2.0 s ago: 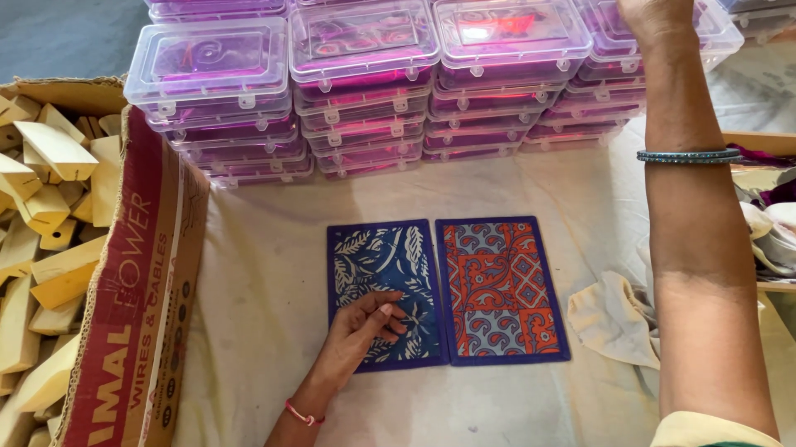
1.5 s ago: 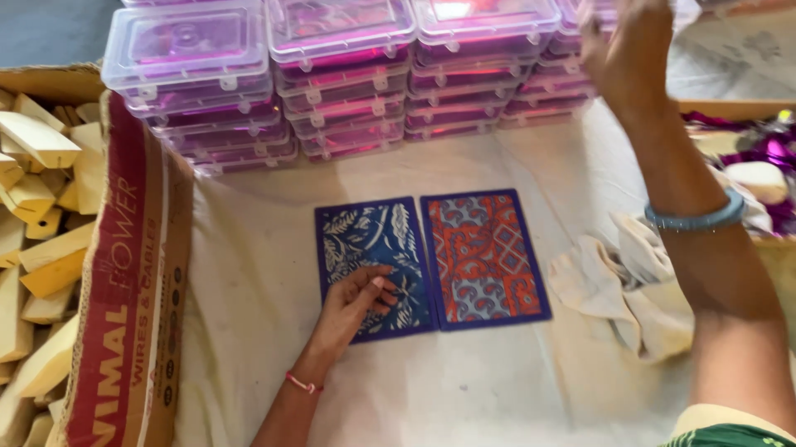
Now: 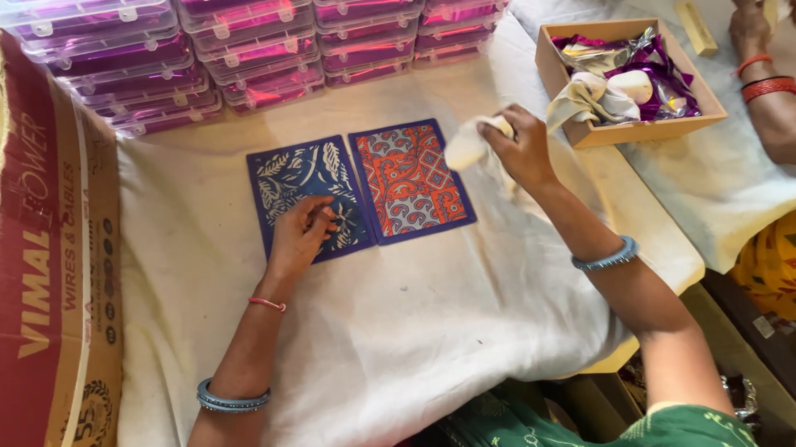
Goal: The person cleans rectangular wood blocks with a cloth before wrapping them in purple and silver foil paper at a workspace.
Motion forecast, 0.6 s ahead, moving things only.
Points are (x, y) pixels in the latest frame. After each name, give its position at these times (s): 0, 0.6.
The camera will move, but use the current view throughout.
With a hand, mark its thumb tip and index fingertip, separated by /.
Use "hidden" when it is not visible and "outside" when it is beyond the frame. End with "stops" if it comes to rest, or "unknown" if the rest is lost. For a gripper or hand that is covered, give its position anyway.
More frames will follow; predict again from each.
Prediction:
white cleaning cloth: (485, 147) (462, 151)
right hand: (480, 131)/(491, 132) (458, 176)/(457, 147)

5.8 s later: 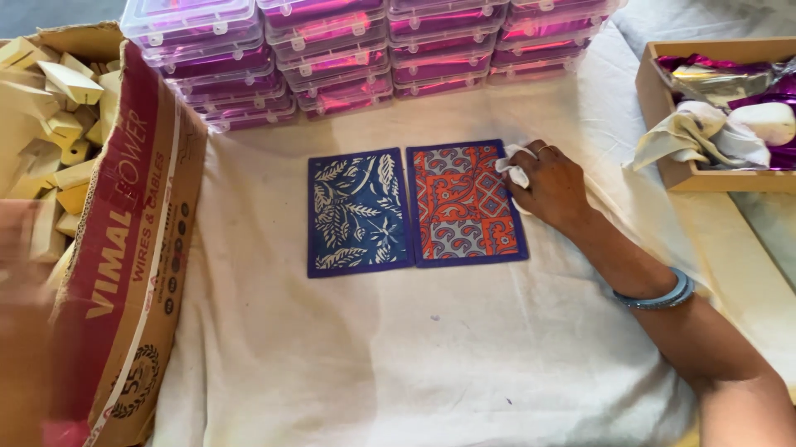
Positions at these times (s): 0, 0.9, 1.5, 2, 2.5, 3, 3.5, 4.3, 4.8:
white cleaning cloth: (515, 171) (498, 111) (404, 196) (439, 142) (415, 174) (394, 211) (445, 158) (404, 192) (390, 196)
rectangular wood block: hidden (446, 161) (392, 157) (429, 177) (413, 191) (390, 162) (403, 173) (404, 165) (394, 174)
left hand: (166, 262)/(95, 209) (426, 165)/(430, 153) (383, 148)/(406, 129) (419, 158)/(432, 137) (403, 158)/(419, 140) (378, 155)/(388, 130) (384, 151)/(403, 145) (389, 154)/(398, 140) (358, 152)/(394, 141)
right hand: (510, 180)/(513, 161) (490, 109)/(500, 102) (398, 202)/(397, 181) (433, 150)/(437, 134) (412, 194)/(405, 174) (391, 227)/(384, 208) (445, 143)/(445, 137) (397, 214)/(388, 187) (392, 223)/(378, 200)

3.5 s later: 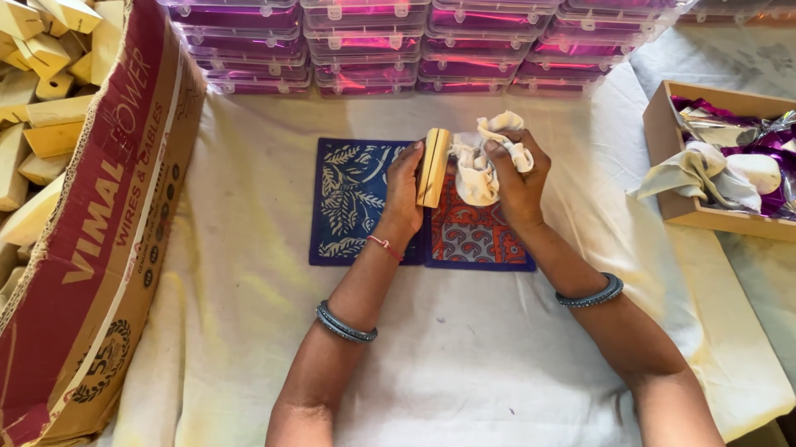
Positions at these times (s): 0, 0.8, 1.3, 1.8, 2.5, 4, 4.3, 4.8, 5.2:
white cleaning cloth: (488, 159) (442, 187) (428, 189) (481, 158) (469, 168) (438, 198) (485, 155) (457, 187) (446, 189)
rectangular wood block: (433, 168) (434, 160) (422, 167) (446, 182) (435, 170) (433, 156) (457, 184) (454, 155) (441, 160)
left hand: (418, 142)/(436, 139) (421, 146)/(431, 133) (390, 137)/(428, 133) (446, 150)/(455, 143) (437, 148)/(441, 138) (403, 140)/(433, 120) (435, 149)/(463, 139) (433, 148)/(447, 141) (432, 153)/(448, 154)
right hand: (492, 144)/(491, 137) (430, 209)/(427, 179) (425, 218)/(416, 192) (484, 157)/(481, 140) (480, 154)/(475, 131) (437, 216)/(432, 184) (475, 172)/(477, 145) (452, 194)/(450, 170) (445, 199)/(444, 171)

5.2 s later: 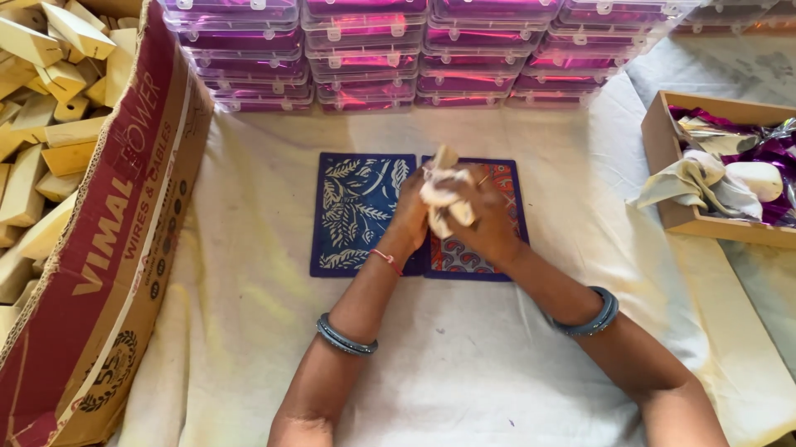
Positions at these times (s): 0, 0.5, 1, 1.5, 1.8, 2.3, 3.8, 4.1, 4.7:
white cleaning cloth: (446, 199) (491, 164) (451, 197) (469, 176) (426, 225) (458, 189) (459, 185) (423, 229) (446, 197)
rectangular wood block: (442, 170) (461, 192) (455, 175) (446, 194) (433, 173) (440, 196) (437, 196) (427, 177) (434, 201)
left hand: (433, 164)/(449, 165) (450, 171)/(468, 176) (427, 159)/(458, 168) (441, 166)/(459, 169) (421, 160)/(431, 143) (421, 155)/(456, 152) (437, 164)/(453, 161) (416, 160)/(431, 152) (414, 154)/(455, 157)
right hand: (446, 209)/(443, 181) (479, 174)/(483, 150) (449, 208)/(449, 181) (462, 178)/(468, 159) (428, 235)/(419, 211) (454, 202)/(453, 176) (451, 193)/(456, 172) (425, 242)/(416, 219) (442, 212)/(438, 189)

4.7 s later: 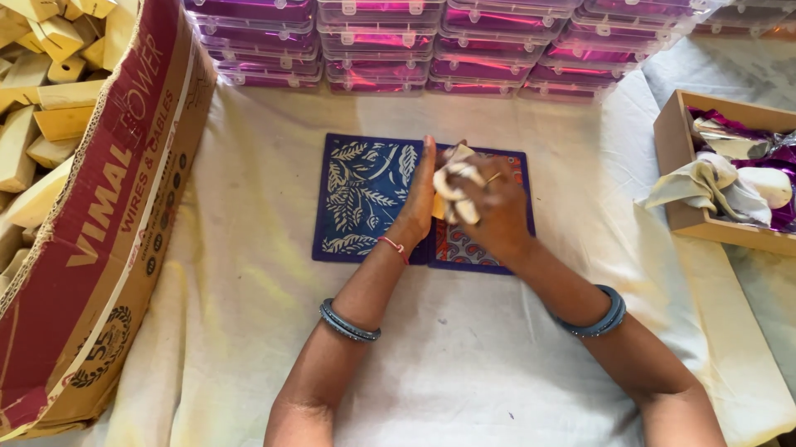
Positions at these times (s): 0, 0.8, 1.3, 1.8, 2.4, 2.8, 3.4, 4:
white cleaning cloth: (459, 186) (464, 177) (445, 202) (440, 210) (457, 192) (475, 175) (444, 207) (489, 169)
rectangular wood block: (444, 190) (440, 179) (433, 162) (435, 164) (446, 170) (448, 194) (451, 168) (456, 194)
left hand: (427, 140)/(467, 146) (439, 147)/(455, 153) (424, 145)/(436, 138) (427, 150)/(437, 146) (437, 149)/(452, 156) (452, 153)/(467, 162) (422, 141)/(461, 158) (461, 154)/(472, 180)
right hand: (454, 201)/(452, 177) (455, 187)/(461, 165) (440, 217)/(436, 195) (439, 219)/(431, 204) (451, 202)/(453, 179) (469, 188)/(470, 164) (442, 209)/(439, 190) (480, 158)/(475, 157)

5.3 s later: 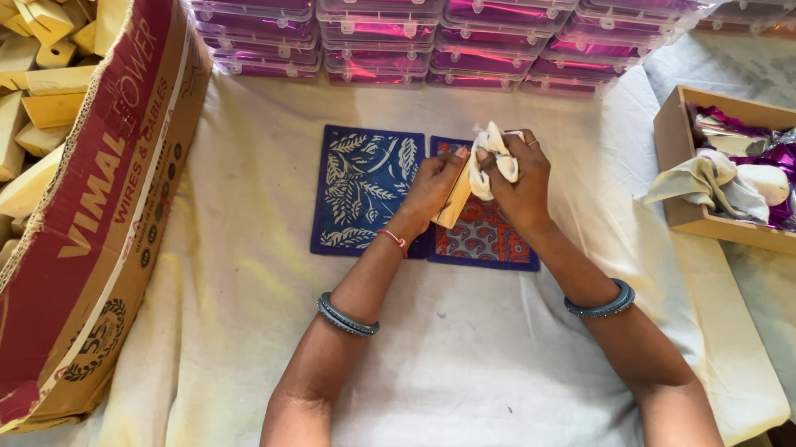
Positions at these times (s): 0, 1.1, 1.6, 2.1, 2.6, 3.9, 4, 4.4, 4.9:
white cleaning cloth: (491, 160) (450, 203) (481, 165) (476, 171) (471, 166) (455, 194) (467, 183) (481, 172) (490, 157)
rectangular wood block: (456, 192) (445, 161) (452, 195) (449, 198) (444, 189) (426, 155) (440, 143) (445, 166) (460, 188)
left hand: (462, 151)/(473, 169) (430, 134)/(442, 146) (447, 141)/(469, 167) (452, 144)/(472, 161) (447, 142)/(461, 144) (432, 132)/(406, 111) (443, 136)/(424, 117) (437, 138)/(453, 132) (461, 156)/(477, 149)
right hand: (478, 157)/(486, 142) (446, 212)/(444, 187) (470, 166)/(479, 147) (467, 180)/(470, 158) (458, 173)/(467, 159) (435, 206)/(449, 171) (445, 198)/(460, 163) (463, 176)/(478, 155) (479, 168)/(486, 145)

